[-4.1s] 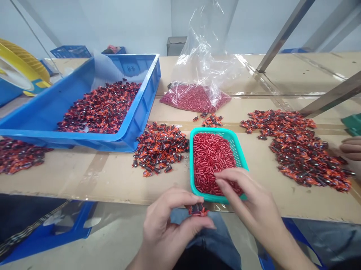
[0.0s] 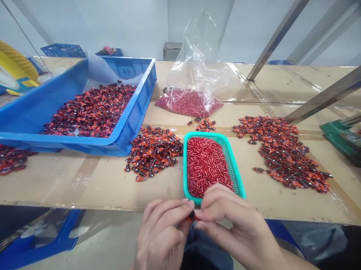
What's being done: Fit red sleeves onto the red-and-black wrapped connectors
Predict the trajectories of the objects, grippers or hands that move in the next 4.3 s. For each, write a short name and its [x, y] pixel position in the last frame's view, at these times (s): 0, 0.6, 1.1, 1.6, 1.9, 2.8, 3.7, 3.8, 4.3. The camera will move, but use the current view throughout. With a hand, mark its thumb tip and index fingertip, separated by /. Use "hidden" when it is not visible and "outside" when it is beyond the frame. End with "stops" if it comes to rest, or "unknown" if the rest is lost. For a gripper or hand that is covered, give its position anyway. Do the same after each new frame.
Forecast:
red-and-black wrapped connector: [191, 216] [202, 225] [213, 215] hidden hidden hidden hidden hidden hidden
red-and-black wrapped connector: hidden hidden hidden hidden [178, 180] [191, 218] hidden hidden hidden
left hand: [181, 214]/[183, 245] [190, 219]/[199, 231] [199, 208]/[198, 214] [172, 163]/[179, 163] [174, 179]/[176, 174] [189, 217]/[179, 225] unknown
right hand: [196, 222]/[199, 225] [198, 238]/[200, 220] [217, 218]/[203, 205] [248, 162]/[244, 153] [208, 173]/[205, 175] [220, 222]/[215, 228] outside [221, 269]/[199, 243] [251, 161]/[254, 159]

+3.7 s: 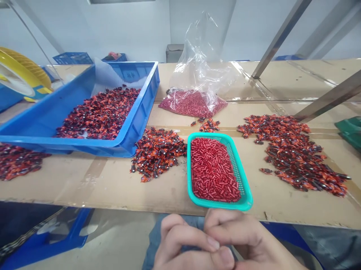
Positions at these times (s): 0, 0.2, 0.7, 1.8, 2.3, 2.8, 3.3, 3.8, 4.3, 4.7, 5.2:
red-and-black wrapped connector: hidden hidden hidden [190, 203] [205, 222] [219, 246] hidden hidden hidden hidden hidden
red-and-black wrapped connector: hidden hidden hidden hidden hidden hidden hidden [183, 184] [195, 205] [209, 221] [220, 242]
right hand: outside outside/[204, 244] [257, 161]/[261, 159] [216, 186]/[212, 186] [206, 227]/[217, 225] [228, 265]/[202, 261] [257, 161]/[259, 156] [214, 172]/[212, 175] [219, 189]/[212, 188] [211, 224]/[217, 229] [226, 247]/[205, 255]

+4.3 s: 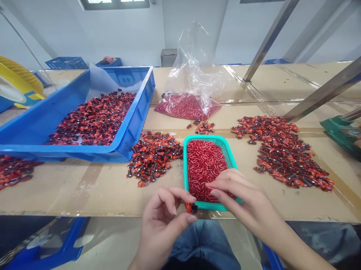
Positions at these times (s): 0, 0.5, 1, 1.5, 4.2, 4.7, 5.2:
red-and-black wrapped connector: [191, 208] [205, 223] [216, 243] hidden hidden hidden hidden
red-and-black wrapped connector: hidden hidden hidden hidden hidden [175, 189] [187, 211]
left hand: [194, 212]/[175, 217] [197, 218]/[193, 246] [214, 236]/[192, 254] [159, 174]/[165, 171] [165, 172]/[171, 174] [171, 186]/[173, 183] [191, 217]/[180, 213]
right hand: [215, 191]/[208, 190] [207, 225]/[213, 231] [221, 247]/[203, 258] [254, 160]/[255, 156] [256, 157]/[258, 156] [208, 174]/[208, 177] [212, 200]/[206, 209]

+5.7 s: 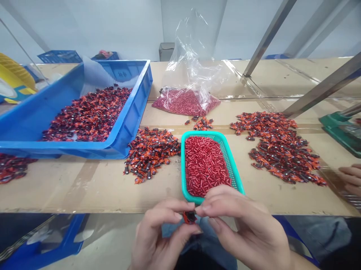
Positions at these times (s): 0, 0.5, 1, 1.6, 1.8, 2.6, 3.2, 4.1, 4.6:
red-and-black wrapped connector: [190, 217] [201, 236] [203, 238] [205, 237] [216, 213] hidden hidden hidden hidden
red-and-black wrapped connector: hidden hidden hidden hidden hidden [156, 189] [165, 207] [186, 231] [189, 243]
small red sleeve: [204, 215] [206, 237] [208, 239] hidden hidden hidden hidden hidden hidden
small red sleeve: hidden hidden hidden hidden hidden hidden hidden [210, 230] [212, 250]
left hand: [194, 228]/[182, 222] [202, 236]/[195, 266] [209, 238]/[209, 246] [210, 236]/[214, 233] [200, 219]/[184, 216] [151, 190]/[151, 191] [166, 210]/[162, 193] [187, 238]/[169, 227] [190, 243]/[168, 252]
right hand: [208, 214]/[202, 217] [200, 258]/[210, 232] [219, 266]/[196, 219] [211, 239]/[195, 256] [217, 222]/[202, 210] [210, 171]/[207, 171] [207, 172]/[209, 176] [211, 228]/[214, 238] [211, 252]/[215, 258]

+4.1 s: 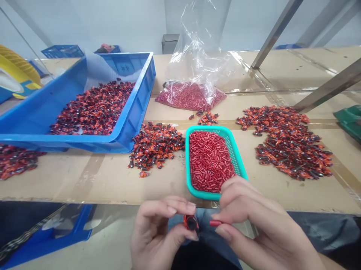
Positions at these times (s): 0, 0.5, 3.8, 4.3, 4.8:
red-and-black wrapped connector: [191, 223] [194, 235] [207, 249] [206, 247] [201, 235]
small red sleeve: [215, 223] [217, 242] hidden outside [238, 249]
left hand: [192, 229]/[174, 218] [195, 235]/[173, 243] [204, 248]/outside [208, 256]/outside [198, 240]/[181, 249]
right hand: [216, 221]/[220, 231] [216, 244]/[220, 250] outside outside [231, 245]/[238, 253]

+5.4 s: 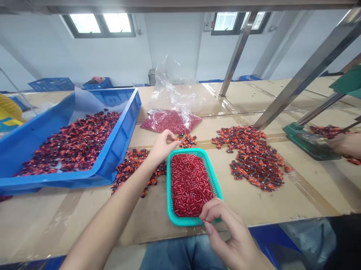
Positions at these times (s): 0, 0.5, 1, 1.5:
red-and-black wrapped connector: hidden hidden [163, 168] [178, 215]
small red sleeve: [204, 221] [207, 221] [208, 221] [199, 228]
left hand: [182, 140]/[178, 139] [160, 167]/[161, 167] [163, 169]/[164, 169] [182, 222]/[175, 214]
right hand: [210, 220]/[209, 229] [211, 217]/[212, 227] [213, 218]/[213, 228] [202, 223]/[202, 232]

